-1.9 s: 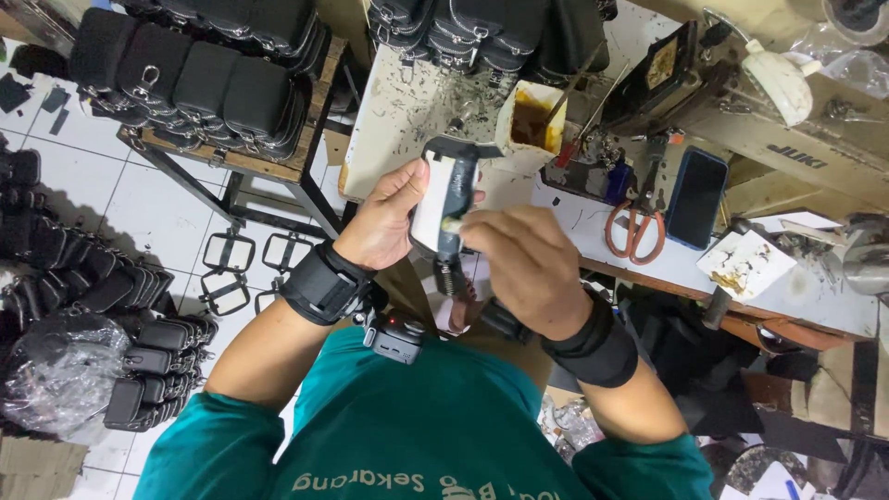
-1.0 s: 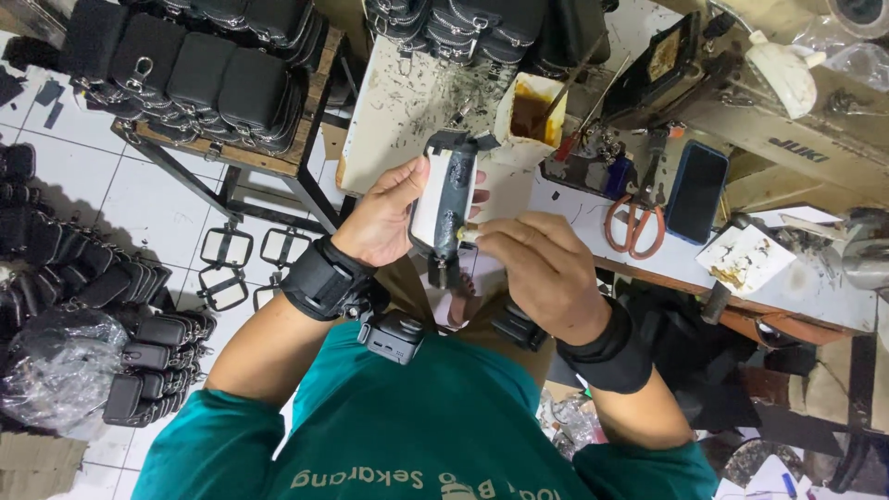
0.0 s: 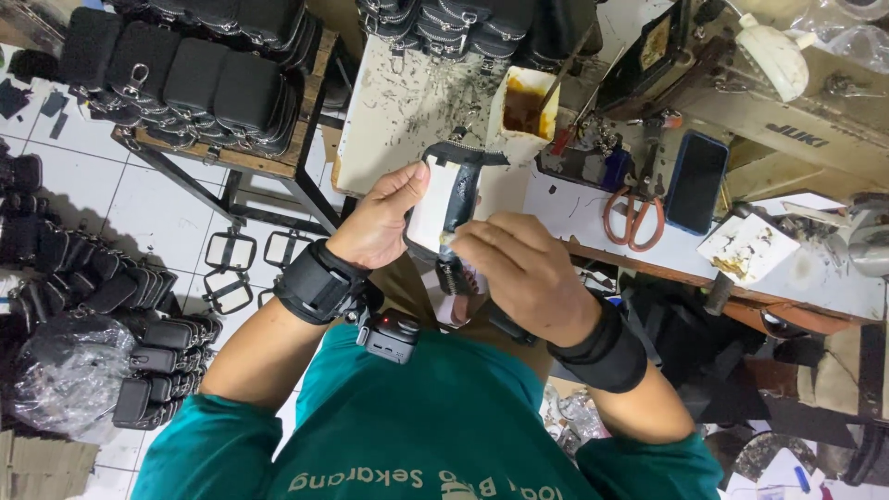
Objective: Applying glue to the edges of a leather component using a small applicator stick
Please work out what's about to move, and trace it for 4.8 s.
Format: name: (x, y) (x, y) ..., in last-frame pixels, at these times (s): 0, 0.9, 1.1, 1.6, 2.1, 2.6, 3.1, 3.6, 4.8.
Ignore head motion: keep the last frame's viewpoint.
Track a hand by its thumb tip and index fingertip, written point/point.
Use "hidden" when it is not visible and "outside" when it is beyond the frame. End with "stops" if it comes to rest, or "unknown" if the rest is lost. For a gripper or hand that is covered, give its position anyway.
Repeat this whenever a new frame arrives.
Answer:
black zippered leather piece with white panels: (444, 200) (437, 197) (411, 179) (390, 164) (393, 148) (418, 155) (430, 160) (447, 171) (454, 175)
small white glue applicator stick: (453, 240) (468, 228) (567, 155) (546, 96) (544, 101) (605, 65) (564, 117) (494, 133) (483, 136)
left hand: (429, 173)/(457, 181) (408, 168)/(444, 167) (381, 148)/(405, 148) (339, 133)/(352, 145) (343, 137)/(347, 138) (376, 153)/(373, 145) (379, 160)/(377, 155) (401, 165)/(403, 159) (411, 167)/(413, 159)
right hand: (467, 244)/(447, 242) (485, 234)/(472, 223) (594, 158)/(584, 152) (553, 87)/(549, 90) (546, 93)/(544, 86) (626, 54)/(618, 41) (586, 113)/(582, 98) (516, 136)/(513, 118) (495, 133)/(502, 115)

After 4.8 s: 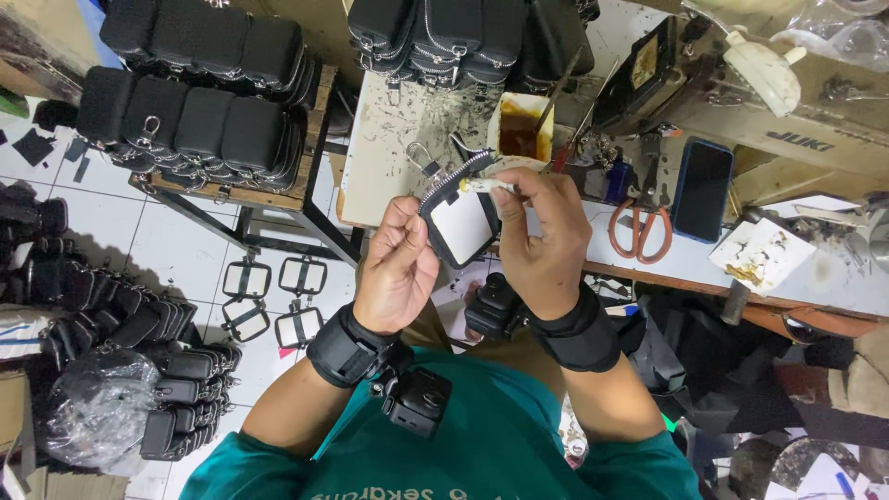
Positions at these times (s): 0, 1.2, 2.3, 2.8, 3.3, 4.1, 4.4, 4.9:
black zippered leather piece with white panels: (461, 219) (463, 221) (463, 226) (468, 236) (463, 229) (402, 198) (402, 197) (414, 194)
small white glue applicator stick: (488, 185) (453, 212) (457, 208) (497, 198) (456, 210) (538, 137) (536, 131) (541, 137)
left hand: (419, 214)/(421, 206) (423, 222)/(428, 213) (420, 224)/(426, 218) (413, 222)/(426, 214) (419, 220)/(432, 215) (346, 190)/(357, 189) (350, 192)/(362, 187) (363, 193)/(375, 189)
right hand: (499, 182)/(504, 165) (464, 215)/(452, 204) (478, 211)/(457, 211) (515, 198)/(507, 191) (475, 212)/(460, 206) (545, 131)/(545, 122) (533, 121)/(536, 121) (544, 121)/(543, 112)

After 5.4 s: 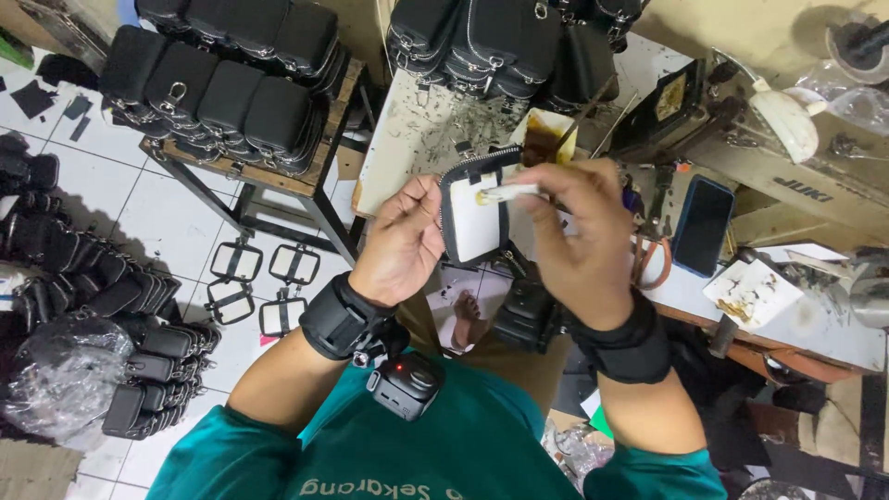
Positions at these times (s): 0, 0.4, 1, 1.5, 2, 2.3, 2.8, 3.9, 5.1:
black zippered leather piece with white panels: (475, 210) (479, 218) (475, 215) (471, 211) (469, 209) (468, 208) (470, 206) (465, 199) (455, 192)
small white glue applicator stick: (508, 192) (482, 196) (468, 218) (461, 253) (462, 265) (480, 259) (469, 268) (488, 258) (500, 248)
left hand: (433, 184)/(438, 190) (444, 199)/(452, 194) (441, 192)/(450, 190) (436, 185)/(445, 195) (428, 180)/(437, 186) (423, 185)/(434, 190) (419, 179)/(432, 185) (413, 170)/(428, 176) (393, 166)/(411, 170)
right hand: (522, 192)/(519, 173) (495, 195)/(484, 178) (481, 223)/(471, 210) (474, 257)/(462, 252) (485, 276)/(460, 270) (494, 278)/(479, 274) (498, 279)/(466, 276) (502, 262)/(494, 249) (518, 256)/(502, 251)

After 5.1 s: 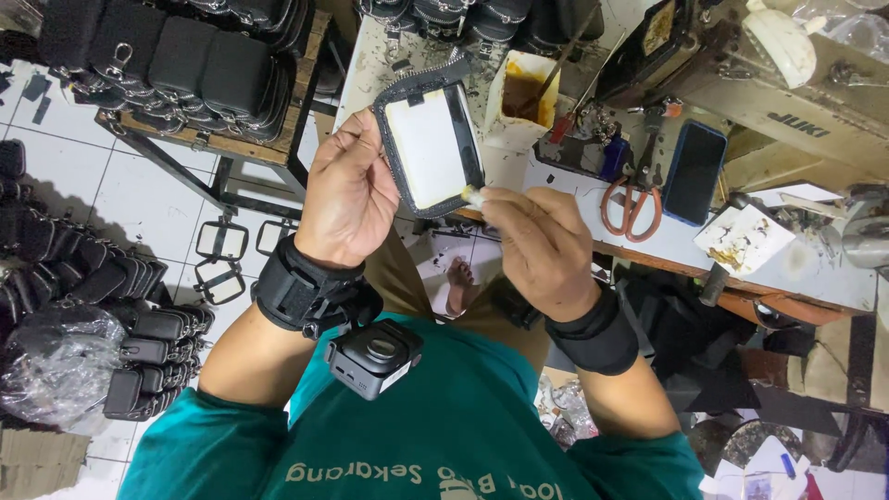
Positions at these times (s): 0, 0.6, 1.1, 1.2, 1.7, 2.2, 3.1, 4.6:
black zippered leather piece with white panels: (429, 144) (428, 144) (428, 142) (433, 145) (450, 156) (461, 174) (455, 178) (494, 123)
small white glue applicator stick: (476, 199) (467, 201) (464, 202) (447, 208) (440, 197) (469, 175) (476, 216) (554, 146)
left hand: (360, 118)/(380, 121) (356, 121)/(378, 120) (358, 124)/(380, 120) (365, 124)/(389, 118) (405, 134)/(415, 142) (417, 143)/(430, 147) (427, 146)/(433, 167) (388, 144)/(421, 149)
right hand: (496, 207)/(478, 201) (488, 211)/(470, 203) (482, 212)/(468, 205) (467, 220)/(453, 217) (460, 206)/(442, 203) (488, 187)/(465, 179) (486, 226)/(461, 223) (588, 146)/(569, 144)

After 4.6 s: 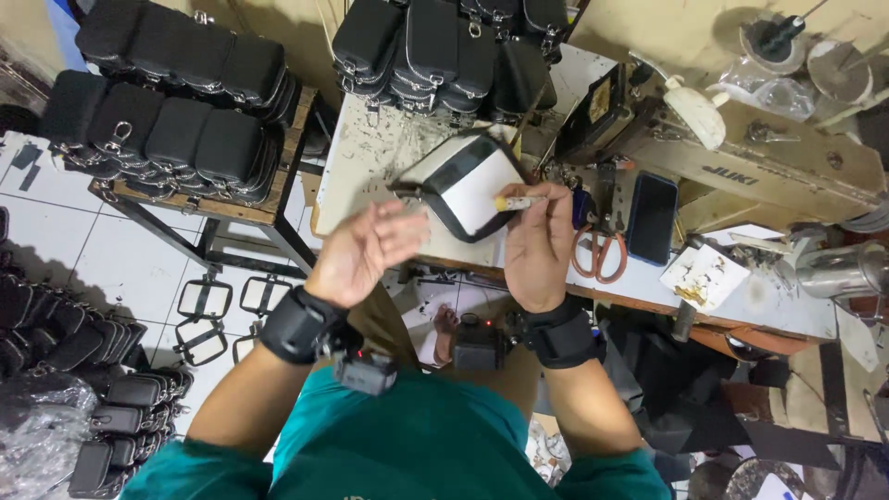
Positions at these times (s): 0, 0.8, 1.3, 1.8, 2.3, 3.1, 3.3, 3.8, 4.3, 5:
black zippered leather piece with white panels: (465, 183) (388, 182) (387, 196) (395, 201) (400, 203) (399, 203) (403, 204) (411, 206) (425, 210) (420, 210)
small white glue applicator stick: (518, 203) (537, 171) (508, 156) (515, 161) (518, 142) (510, 152) (503, 166) (525, 131) (424, 188) (411, 211)
left hand: (370, 204)/(401, 207) (349, 197)/(349, 196) (353, 199)/(353, 201) (361, 200)/(360, 203) (366, 204)/(366, 205) (367, 203)/(366, 206) (372, 202)/(371, 206) (377, 207)/(379, 208) (390, 209)/(393, 208) (389, 206)/(397, 207)
right hand: (546, 202)/(530, 200) (550, 169)/(548, 160) (507, 149)/(510, 145) (518, 146)/(516, 142) (524, 136)/(524, 126) (515, 134)/(514, 135) (510, 148)/(506, 144) (538, 116)/(539, 104) (440, 179)/(438, 169) (418, 202)/(417, 189)

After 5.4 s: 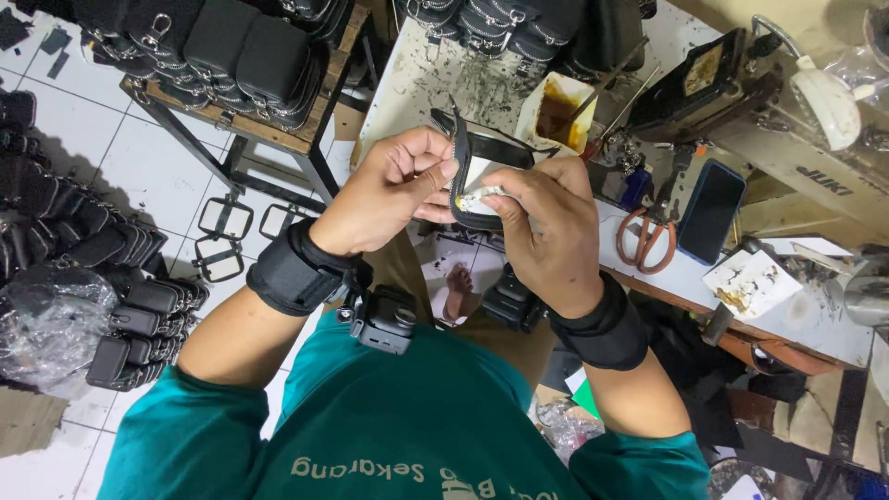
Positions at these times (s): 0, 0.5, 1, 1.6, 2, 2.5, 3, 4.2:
black zippered leather piece with white panels: (486, 176) (487, 188) (486, 195) (488, 176) (492, 130) (436, 117) (425, 125) (485, 161)
small white glue applicator stick: (481, 197) (468, 213) (486, 176) (538, 210) (535, 176) (573, 146) (575, 112) (551, 125)
left hand: (455, 161)/(463, 163) (459, 165)/(465, 171) (458, 173)/(461, 181) (445, 152)/(447, 157) (452, 171)/(462, 153) (398, 134)/(394, 128) (385, 127)/(388, 121) (445, 155)/(449, 149)
right hand: (488, 193)/(484, 176) (483, 214)/(468, 213) (511, 185)/(490, 179) (568, 209)/(563, 203) (564, 176)/(558, 173) (604, 148)/(605, 138) (581, 99)/(582, 99) (574, 113)/(570, 97)

